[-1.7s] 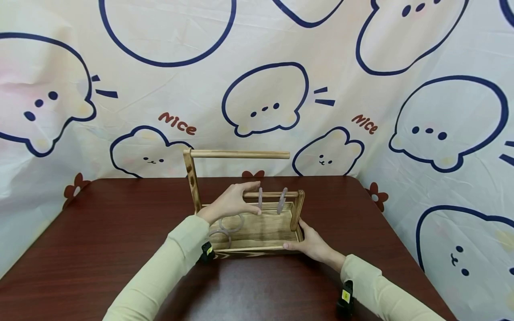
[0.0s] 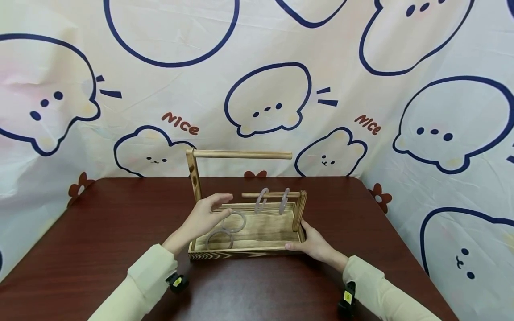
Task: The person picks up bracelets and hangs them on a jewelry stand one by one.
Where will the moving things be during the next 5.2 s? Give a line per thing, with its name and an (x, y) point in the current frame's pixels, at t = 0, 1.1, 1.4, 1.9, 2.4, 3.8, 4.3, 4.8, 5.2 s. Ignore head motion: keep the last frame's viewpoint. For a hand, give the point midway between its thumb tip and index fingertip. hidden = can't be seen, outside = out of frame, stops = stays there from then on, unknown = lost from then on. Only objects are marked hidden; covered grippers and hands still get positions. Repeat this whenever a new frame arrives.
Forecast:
left hand: (228, 202) (208, 228) (198, 224) (195, 229) (199, 230) unknown
right hand: (287, 228) (296, 230) (298, 232) (301, 229) (284, 230) (236, 226) (230, 221) stops

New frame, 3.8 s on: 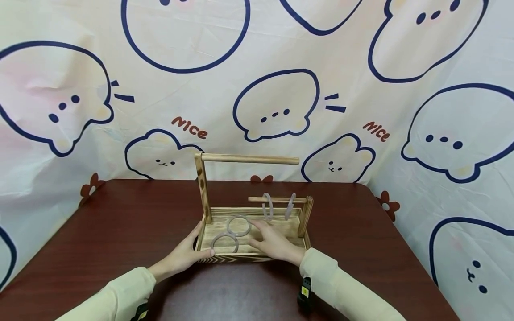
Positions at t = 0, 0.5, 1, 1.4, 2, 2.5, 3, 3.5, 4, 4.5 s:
pale lilac bangle: (239, 226) (239, 226) (239, 226) (242, 225) (245, 229) (245, 230) (246, 230) (244, 229) (229, 229) (223, 228)
right hand: (241, 229) (235, 224) (233, 225) (236, 225) (238, 226) (235, 230) (236, 230) (234, 226) (224, 227) (214, 230)

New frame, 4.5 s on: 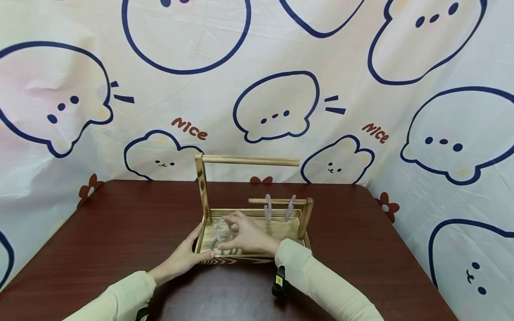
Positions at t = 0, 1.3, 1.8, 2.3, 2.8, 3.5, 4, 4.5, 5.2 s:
pale lilac bangle: (222, 230) (229, 228) (246, 218) (267, 206) (285, 196) (299, 186) (303, 178) (303, 169) (298, 160)
right hand: (214, 231) (220, 226) (237, 217) (257, 206) (277, 194) (291, 184) (296, 176) (296, 168) (289, 159)

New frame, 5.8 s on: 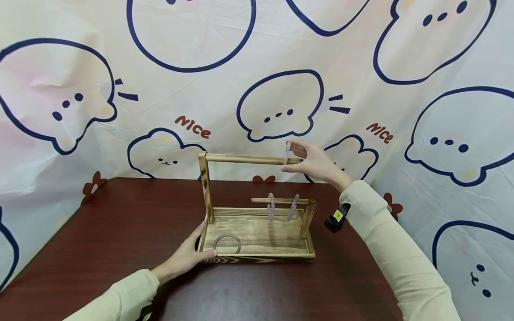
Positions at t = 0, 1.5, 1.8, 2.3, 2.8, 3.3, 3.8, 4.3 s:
pale lilac bangle: (287, 154) (252, 155) (246, 155) (240, 158) (238, 163) stops
right hand: (278, 154) (244, 155) (237, 157) (232, 160) (230, 165) (229, 165) (228, 160) (228, 157)

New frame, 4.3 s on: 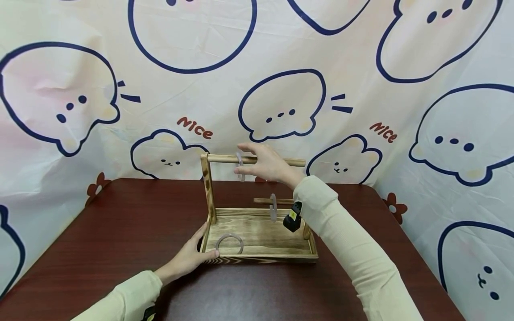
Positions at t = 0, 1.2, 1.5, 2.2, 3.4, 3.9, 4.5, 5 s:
pale lilac bangle: (230, 245) (230, 245) (230, 245) (230, 245) (230, 244) (236, 238) stops
right hand: (230, 157) (248, 197) (246, 218) (235, 238) (225, 242) (231, 236) stops

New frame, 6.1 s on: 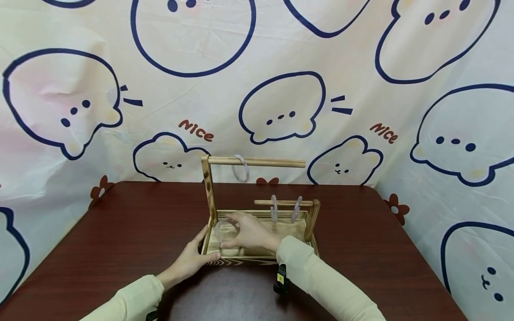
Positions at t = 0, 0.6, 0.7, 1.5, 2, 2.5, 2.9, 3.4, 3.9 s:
pale lilac bangle: (221, 234) (227, 229) (227, 229) (228, 230) (235, 234) (264, 215) (284, 199) (298, 188) (307, 179)
right hand: (217, 230) (217, 228) (217, 227) (219, 228) (226, 230) (255, 214) (276, 197) (290, 185) (300, 177)

